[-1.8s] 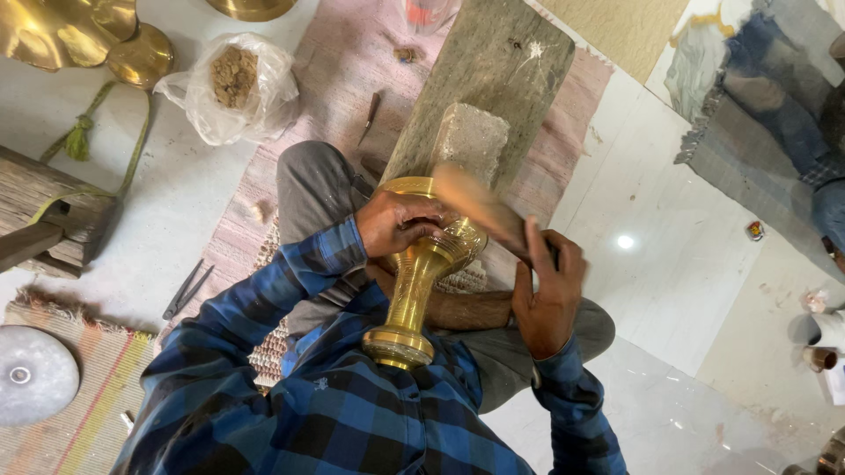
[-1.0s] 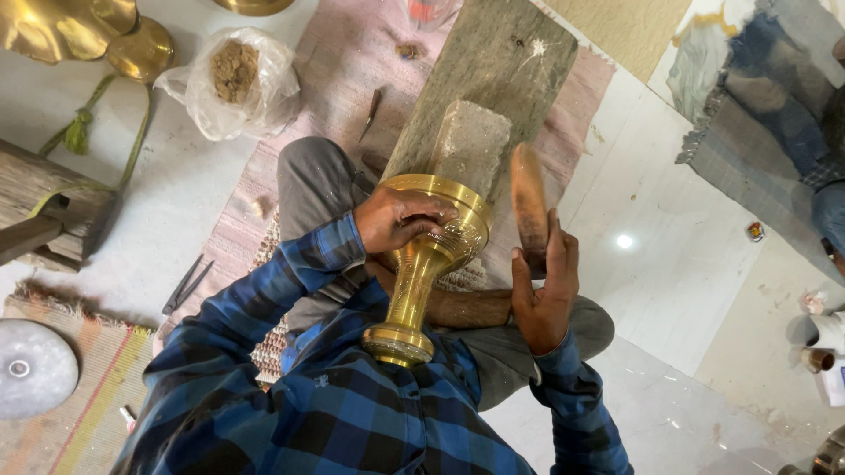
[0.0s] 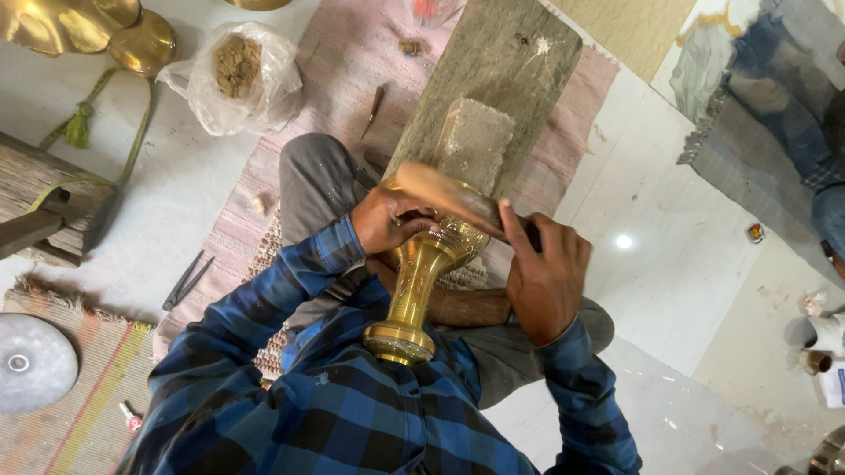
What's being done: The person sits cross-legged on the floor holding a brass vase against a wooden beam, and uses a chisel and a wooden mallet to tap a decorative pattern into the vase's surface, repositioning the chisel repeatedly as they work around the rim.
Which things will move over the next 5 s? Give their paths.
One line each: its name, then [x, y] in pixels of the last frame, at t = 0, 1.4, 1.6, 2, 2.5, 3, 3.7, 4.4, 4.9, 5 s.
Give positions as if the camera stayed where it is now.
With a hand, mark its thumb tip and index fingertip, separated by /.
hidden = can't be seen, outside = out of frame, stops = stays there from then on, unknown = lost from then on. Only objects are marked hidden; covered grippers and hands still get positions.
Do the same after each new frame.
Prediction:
flat wooden mallet: [465, 205] [459, 200] [479, 202] [451, 199] [450, 189] [461, 192] [445, 187] [467, 176] [444, 186] [439, 196]
small engraving chisel: [420, 214] [412, 215] [410, 215] [404, 216] [404, 214] [402, 215] stops
left hand: [433, 231]/[441, 211] [427, 227]/[434, 209] [427, 229]/[434, 207] [426, 225]/[432, 211] [424, 223]/[428, 201] [421, 226]/[427, 205] [422, 224]/[424, 196] [422, 226]/[426, 201] [419, 227]/[428, 197] [423, 225]/[426, 205]
right hand: [523, 248]/[504, 208] [518, 244]/[501, 200] [514, 244]/[509, 197] [510, 236]/[497, 196] [503, 236]/[501, 192] [510, 243]/[510, 199] [515, 229]/[491, 184] [506, 231]/[514, 180] [500, 226]/[496, 183] [505, 227]/[479, 191]

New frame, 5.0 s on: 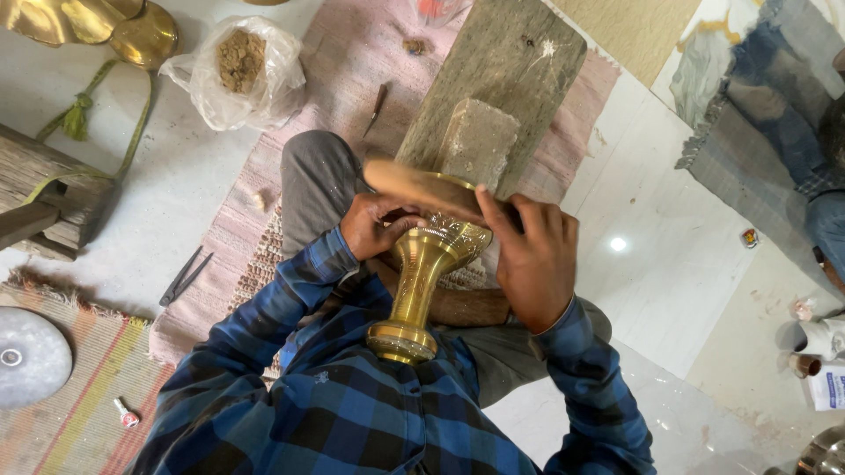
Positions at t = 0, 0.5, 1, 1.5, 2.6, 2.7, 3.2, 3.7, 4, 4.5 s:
flat wooden mallet: [441, 195] [486, 207] [478, 268] [479, 282] [530, 295] [536, 293] [514, 279] [517, 274] [534, 285] [545, 292]
small engraving chisel: [396, 215] [378, 172] [433, 169] [498, 220] [492, 234] stops
left hand: [424, 224]/[427, 205] [395, 185]/[392, 164] [436, 185]/[442, 166] [483, 231]/[517, 224] [474, 240]/[503, 243] [475, 239]/[502, 243] [474, 239]/[501, 240] stops
right hand: [506, 227]/[482, 191] [510, 256]/[524, 215] [459, 309]/[487, 280] [461, 314]/[489, 286] [492, 313]/[532, 302] [488, 310]/[530, 298] [484, 312]/[519, 289] [491, 313]/[526, 289] [501, 308]/[538, 292] [503, 310]/[543, 298]

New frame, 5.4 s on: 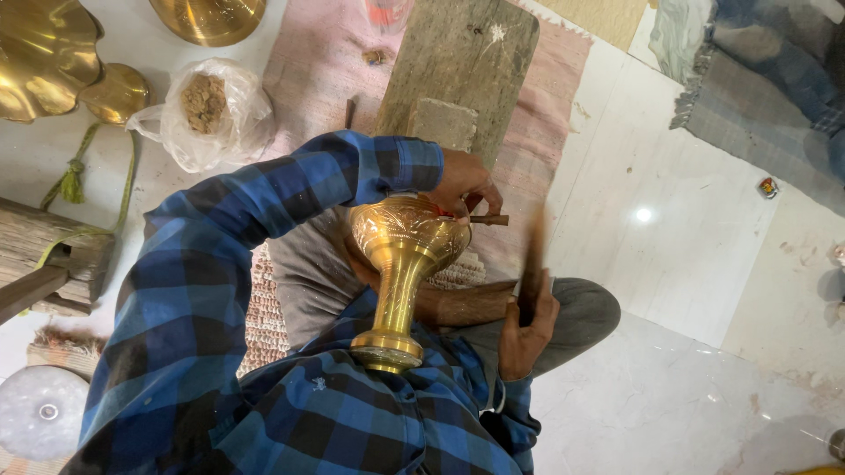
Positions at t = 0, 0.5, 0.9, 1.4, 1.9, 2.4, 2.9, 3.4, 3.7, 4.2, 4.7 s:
flat wooden mallet: [532, 264] [560, 273] [519, 260] [526, 256] [528, 254] [537, 256] [546, 255] [556, 259] [583, 262] [586, 254] [592, 238]
small engraving chisel: [481, 219] [481, 218] [481, 220] [482, 217] [481, 215] [479, 214] [477, 213] [474, 213] [474, 211] [473, 210] [469, 205]
left hand: [466, 230]/[493, 225] [467, 231]/[504, 220] [467, 231]/[497, 223] [466, 229]/[498, 219] [465, 229]/[495, 216] [464, 228]/[495, 216] [462, 226]/[493, 213] [458, 224]/[490, 211] [460, 222]/[491, 206] [459, 219]/[491, 201] [458, 215]/[487, 198]
right hand: [507, 301]/[543, 273] [513, 295]/[559, 281] [503, 299]/[531, 269] [513, 301]/[540, 267] [517, 298]/[544, 264] [518, 296]/[550, 264] [521, 292]/[554, 263] [528, 289]/[559, 263] [534, 288]/[578, 264] [536, 283]/[581, 258] [537, 272]/[583, 245]

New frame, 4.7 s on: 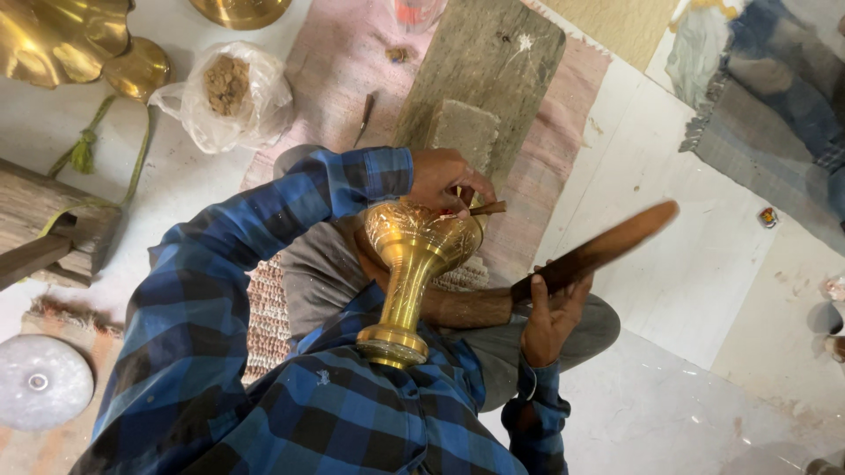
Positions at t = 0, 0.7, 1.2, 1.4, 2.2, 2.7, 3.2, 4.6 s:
flat wooden mallet: [597, 252] [578, 226] [570, 217] [540, 218] [555, 208] [542, 201] [515, 203] [587, 195]
small engraving chisel: [479, 210] [475, 206] [473, 205] [470, 204] [463, 202] [461, 200] [455, 203] [450, 205]
left hand: [468, 218]/[498, 204] [463, 217]/[490, 200] [463, 217]/[491, 195] [461, 219]/[489, 198] [452, 215]/[477, 193] [449, 213]/[473, 193] [446, 215]/[472, 191] [435, 216]/[465, 192]
right hand: [540, 281]/[587, 258] [540, 262]/[578, 234] [537, 258]/[574, 227] [536, 260]/[563, 223] [533, 246]/[563, 211] [532, 243]/[562, 202] [529, 243]/[546, 203] [536, 239]/[579, 206]

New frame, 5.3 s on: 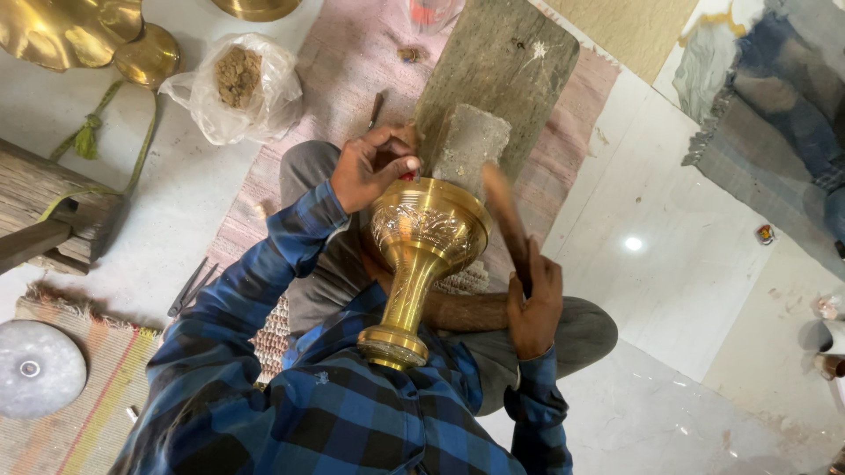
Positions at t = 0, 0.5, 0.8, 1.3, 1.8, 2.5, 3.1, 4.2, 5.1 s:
flat wooden mallet: [508, 227] [496, 234] [501, 235] [526, 204] [519, 204] [571, 165] [502, 175] [505, 141] [471, 141]
small engraving chisel: [409, 152] [450, 184] [458, 194] [459, 194] [457, 195] [449, 185] [444, 184] [428, 179] [421, 175]
left hand: [418, 162]/[424, 139] [447, 200]/[459, 171] [458, 211]/[482, 177] [455, 212]/[486, 186] [454, 209]/[481, 182] [446, 204]/[465, 175] [444, 201]/[463, 170] [431, 194]/[445, 157] [427, 193]/[433, 160]
right hand: [517, 275]/[534, 235] [511, 282]/[522, 242] [523, 275]/[530, 237] [546, 255]/[552, 212] [557, 254]/[555, 213] [553, 233]/[588, 186] [557, 223]/[542, 181] [543, 209]/[550, 155] [545, 194]/[519, 144]

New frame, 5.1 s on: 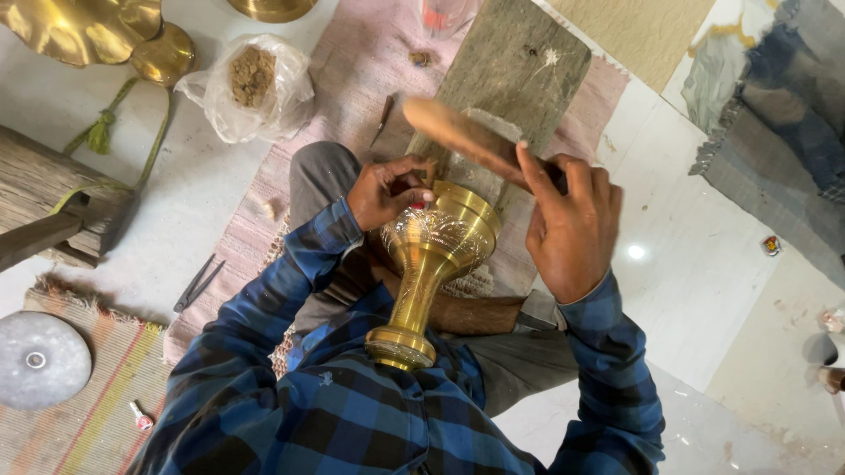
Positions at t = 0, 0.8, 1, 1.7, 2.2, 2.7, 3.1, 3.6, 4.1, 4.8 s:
flat wooden mallet: [481, 145] [496, 260] [484, 278] [484, 285] [544, 314] [558, 340] [496, 289] [535, 312] [536, 307] [549, 303]
small engraving chisel: [429, 178] [470, 209] [476, 223] [480, 245] [479, 246] [476, 246] [477, 241] stops
left hand: [434, 195]/[441, 163] [461, 223]/[484, 201] [459, 229]/[494, 217] [459, 239]/[492, 243] [463, 242]/[491, 250] [456, 246]/[485, 251] [459, 242]/[488, 241] [460, 241]/[490, 242] [456, 240]/[484, 238] [456, 231]/[491, 234]
right hand: [553, 200]/[529, 150] [490, 304]/[514, 272] [470, 312]/[496, 286] [479, 325]/[504, 291] [507, 327]/[551, 318] [513, 335]/[550, 331] [487, 331]/[514, 299] [508, 326]/[545, 315] [507, 324]/[539, 310] [512, 325]/[554, 310]

